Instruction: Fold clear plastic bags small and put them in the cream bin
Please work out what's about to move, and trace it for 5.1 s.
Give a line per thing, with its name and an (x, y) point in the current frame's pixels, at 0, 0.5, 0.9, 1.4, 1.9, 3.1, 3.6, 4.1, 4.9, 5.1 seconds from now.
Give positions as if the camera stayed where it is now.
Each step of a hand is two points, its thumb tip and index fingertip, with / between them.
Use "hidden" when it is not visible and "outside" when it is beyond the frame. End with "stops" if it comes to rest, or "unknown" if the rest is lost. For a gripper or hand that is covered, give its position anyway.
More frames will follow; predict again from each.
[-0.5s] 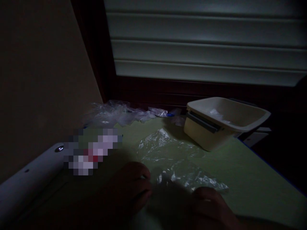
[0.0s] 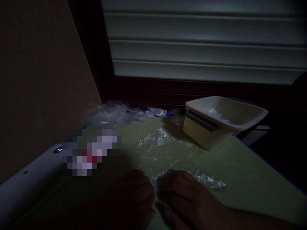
left hand: (152, 201)/(151, 206) (154, 203)/(152, 204) (153, 205)/(153, 202) (155, 209)/(154, 201) (154, 205)/(151, 197) (156, 198)/(152, 201) (153, 200)/(151, 202) (155, 202)/(157, 201) (154, 204)/(154, 204) (152, 205)/(155, 201)
right hand: (165, 206)/(156, 203) (166, 204)/(156, 195) (165, 206)/(156, 198) (163, 204)/(156, 191) (169, 197)/(165, 184) (163, 219)/(167, 216) (174, 202)/(171, 211) (173, 184)/(170, 191) (168, 201)/(160, 201) (167, 200)/(157, 197)

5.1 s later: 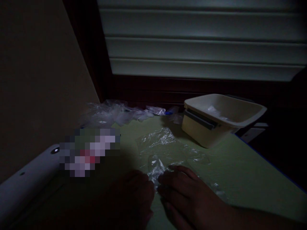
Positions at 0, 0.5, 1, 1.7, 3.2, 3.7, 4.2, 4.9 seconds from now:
clear plastic bag: (166, 160) (166, 159) (166, 159) (165, 158) (163, 169) stops
left hand: (152, 204)/(155, 199) (154, 205)/(156, 199) (154, 208)/(153, 200) (155, 212)/(150, 208) unknown
right hand: (166, 199)/(156, 196) (161, 209)/(152, 180) (160, 223)/(151, 179) (160, 214)/(156, 173) (175, 201)/(164, 199) (167, 200)/(158, 197) (169, 199)/(169, 207) (169, 191)/(168, 197)

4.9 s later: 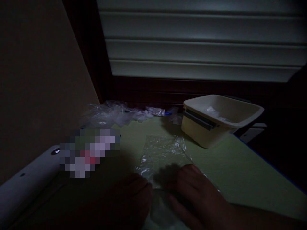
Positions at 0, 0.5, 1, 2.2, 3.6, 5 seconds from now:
clear plastic bag: (163, 170) (166, 171) (165, 171) (166, 164) (166, 159) (159, 167)
right hand: (169, 191)/(168, 197) (173, 223)/(163, 222) (177, 210)/(170, 212) (166, 197)/(163, 197) (161, 221)/(153, 174) (173, 204)/(156, 193)

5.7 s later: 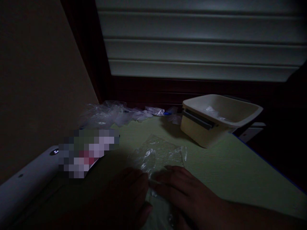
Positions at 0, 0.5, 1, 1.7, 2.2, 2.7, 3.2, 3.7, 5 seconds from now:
left hand: (149, 195)/(152, 192) (149, 197)/(150, 195) (148, 198)/(149, 198) (153, 202)/(152, 195) (152, 202)/(148, 201) (152, 203)/(147, 201) (153, 203)/(151, 200) (154, 200)/(152, 195) (152, 199)/(149, 194)
right hand: (175, 208)/(149, 191) (165, 227)/(148, 191) (167, 200)/(162, 210) (173, 177)/(168, 154) (169, 188)/(163, 188) (169, 187)/(161, 189) (163, 209)/(154, 198) (164, 203)/(155, 189) (163, 211)/(157, 198)

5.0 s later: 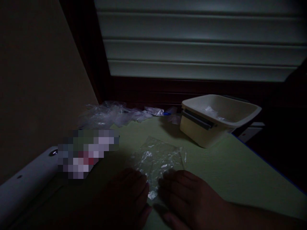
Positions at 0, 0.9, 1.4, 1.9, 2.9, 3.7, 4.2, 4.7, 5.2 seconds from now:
left hand: (151, 200)/(148, 195) (150, 196)/(147, 193) (147, 190)/(145, 187) (153, 203)/(148, 201) (153, 210)/(151, 202) (155, 209)/(150, 200) (156, 207)/(150, 198) (155, 204)/(149, 200) (153, 210)/(150, 200)
right hand: (162, 212)/(156, 198) (165, 214)/(161, 200) (174, 188)/(164, 200) (181, 191)/(162, 197) (164, 210)/(157, 204) (169, 219)/(158, 208) (169, 207)/(159, 206) (168, 197)/(159, 200) (172, 180)/(172, 187)

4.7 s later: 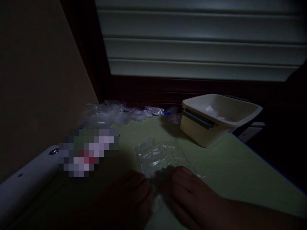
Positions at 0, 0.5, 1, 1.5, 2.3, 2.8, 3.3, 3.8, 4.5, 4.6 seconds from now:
clear plastic bag: (162, 166) (161, 165) (162, 163) (162, 161) (162, 161) (162, 161) (162, 161) (164, 162) (162, 159) (162, 159)
left hand: (155, 203)/(150, 199) (154, 209)/(151, 199) (156, 209)/(151, 200) (156, 205)/(152, 197) (155, 204)/(154, 193) (155, 205)/(153, 193) (152, 202)/(153, 185) (148, 197)/(153, 186) (139, 190)/(145, 168) unknown
right hand: (168, 196)/(159, 199) (173, 179)/(172, 186) (166, 198)/(158, 194) (164, 198)/(153, 176) (164, 198)/(153, 177) (164, 197)/(153, 177) (164, 197)/(153, 177) (163, 207)/(155, 200) (163, 203)/(159, 197) (163, 205)/(156, 196)

